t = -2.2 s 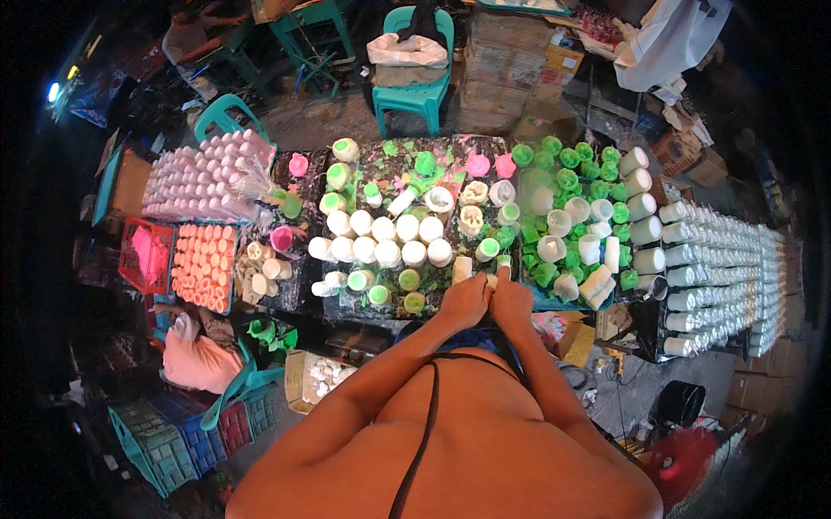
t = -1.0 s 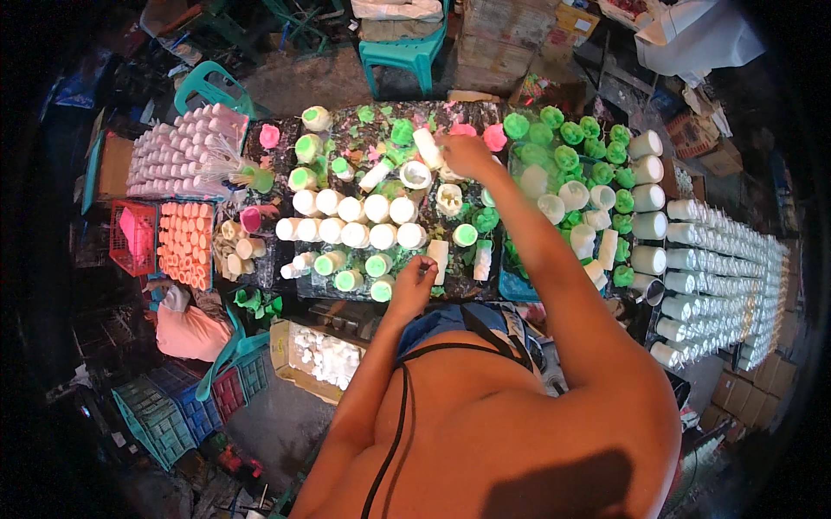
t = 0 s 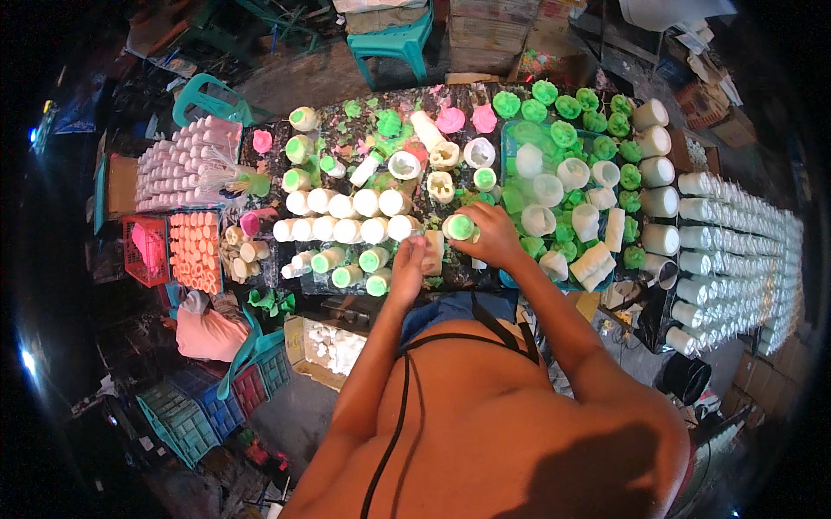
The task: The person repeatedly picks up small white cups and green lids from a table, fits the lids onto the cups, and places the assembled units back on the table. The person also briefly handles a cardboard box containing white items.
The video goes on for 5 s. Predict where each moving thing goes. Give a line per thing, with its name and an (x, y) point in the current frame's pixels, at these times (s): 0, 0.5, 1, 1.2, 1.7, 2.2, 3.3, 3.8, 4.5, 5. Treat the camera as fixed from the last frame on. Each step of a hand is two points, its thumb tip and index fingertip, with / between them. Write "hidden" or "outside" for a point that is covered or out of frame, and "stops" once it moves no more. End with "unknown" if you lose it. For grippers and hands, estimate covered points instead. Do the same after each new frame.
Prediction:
white cup-shaped rubber mold: (461, 230) (451, 225) (461, 222) (469, 221) (459, 219) (453, 222) (454, 233) (448, 241) (451, 216) (457, 207)
white candle with green base: (460, 227) (450, 219) (460, 214) (469, 215) (458, 211) (450, 219) (441, 247) (431, 270) (461, 194) (479, 195)
left hand: (423, 241)/(427, 239) (424, 208)/(459, 206) (434, 209)/(469, 206) (443, 212)/(464, 203) (438, 211)/(460, 205) (426, 210)/(455, 197) (433, 218)/(452, 212) (431, 213)/(449, 219) (433, 209)/(447, 203) (446, 202)/(447, 193)
right hand: (457, 240)/(463, 213) (458, 225)/(451, 198) (481, 224)/(467, 193) (485, 213)/(466, 194) (481, 211)/(464, 192) (481, 218)/(471, 200) (485, 219)/(469, 215) (482, 218)/(467, 223) (473, 214)/(466, 209) (481, 208)/(474, 206)

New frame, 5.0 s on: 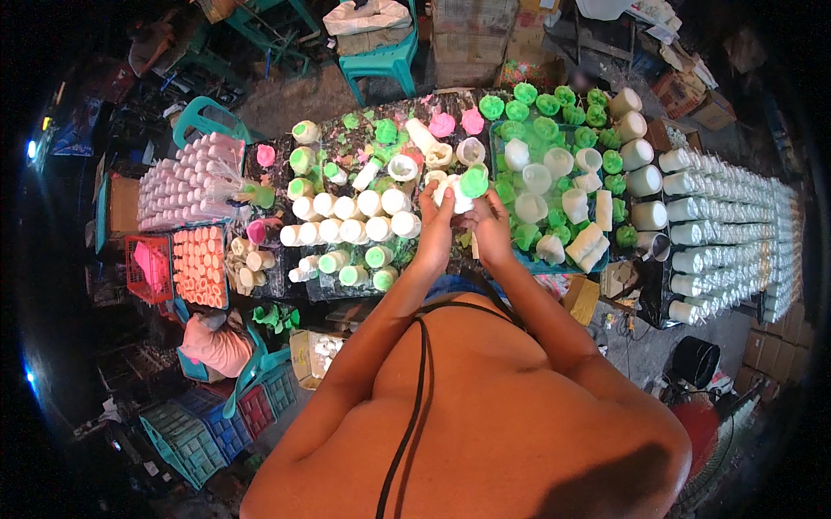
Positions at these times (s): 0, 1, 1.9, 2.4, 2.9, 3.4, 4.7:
white cup-shaped rubber mold: (453, 195) (453, 212) (451, 222) (451, 226) (449, 224) (444, 210) (458, 207)
white candle with green base: (473, 183) (451, 246) (443, 247) (445, 253) (440, 258) (441, 244) (504, 199)
left hand: (443, 189)/(443, 184) (428, 199)/(449, 195) (430, 212)/(451, 207) (440, 217)/(455, 217) (448, 222)/(458, 219) (422, 201)/(449, 201) (432, 202)/(447, 202)
right hand: (475, 194)/(468, 193) (484, 192)/(468, 198) (473, 193)/(469, 209) (466, 200)/(467, 214) (466, 200)/(471, 214) (458, 234)/(455, 205) (481, 201)/(479, 196)

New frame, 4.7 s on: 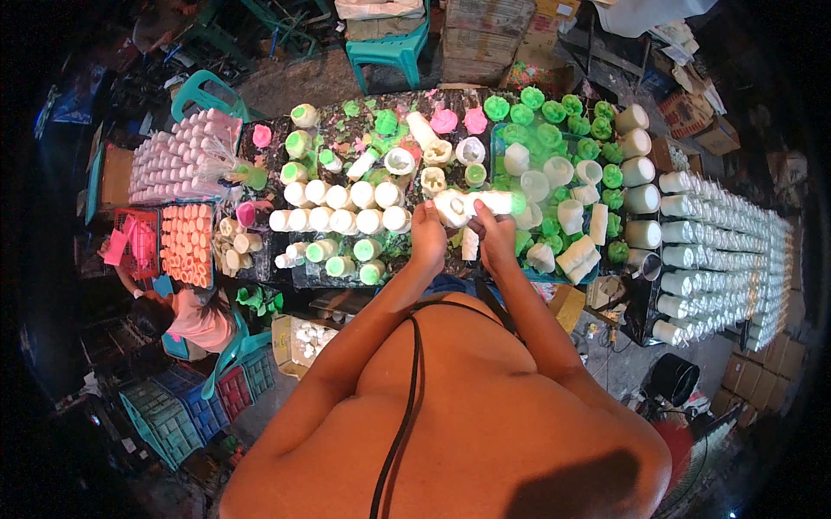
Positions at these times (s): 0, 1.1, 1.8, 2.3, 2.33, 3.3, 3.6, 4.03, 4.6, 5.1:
white cup-shaped rubber mold: (453, 208) (414, 232) (432, 247) (465, 259) (467, 260) (468, 250) (466, 247) (468, 245) (501, 186) (497, 174)
white candle with green base: (500, 204) (450, 228) stops
left hand: (426, 200)/(442, 201) (392, 220)/(409, 215) (415, 240)/(429, 233) (452, 261)/(454, 250) (455, 262)/(457, 250) (457, 255)/(458, 237) (455, 251)/(452, 237) (460, 258)/(459, 240) (463, 251)/(460, 239) (419, 255)/(417, 255)
right hand: (476, 204)/(475, 198) (444, 247)/(465, 243) (440, 244)/(438, 252) (461, 270)/(479, 268) (463, 270)/(481, 269) (468, 261)/(482, 265) (471, 254)/(481, 255) (471, 254)/(480, 238) (514, 198)/(507, 180) (482, 197)/(482, 187)

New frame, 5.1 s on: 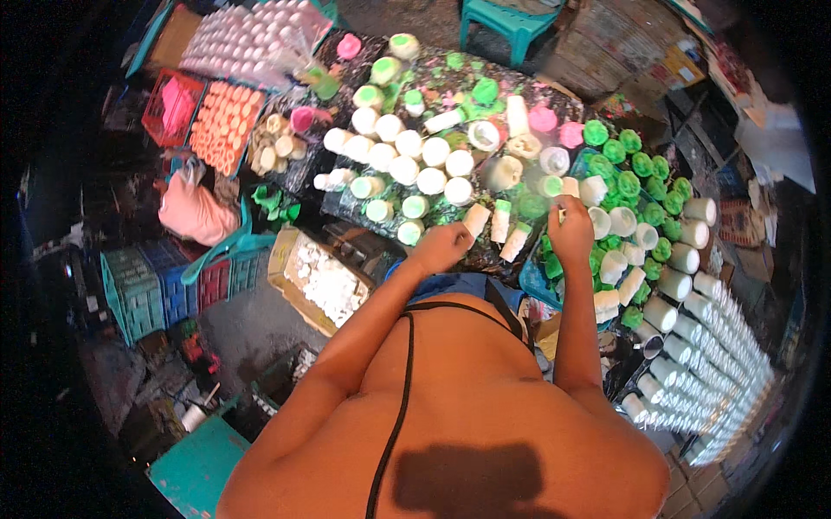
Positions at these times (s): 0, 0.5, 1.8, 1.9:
white mold with green top: (409, 234) (411, 233) (473, 230) (477, 231)
left hand: (464, 235)/(461, 233) (368, 220)/(367, 220) (461, 208)/(488, 213) (464, 208)/(490, 211)
right hand: (548, 211)/(553, 201) (413, 251)/(428, 224) (496, 225)/(475, 210) (499, 224)/(477, 209)

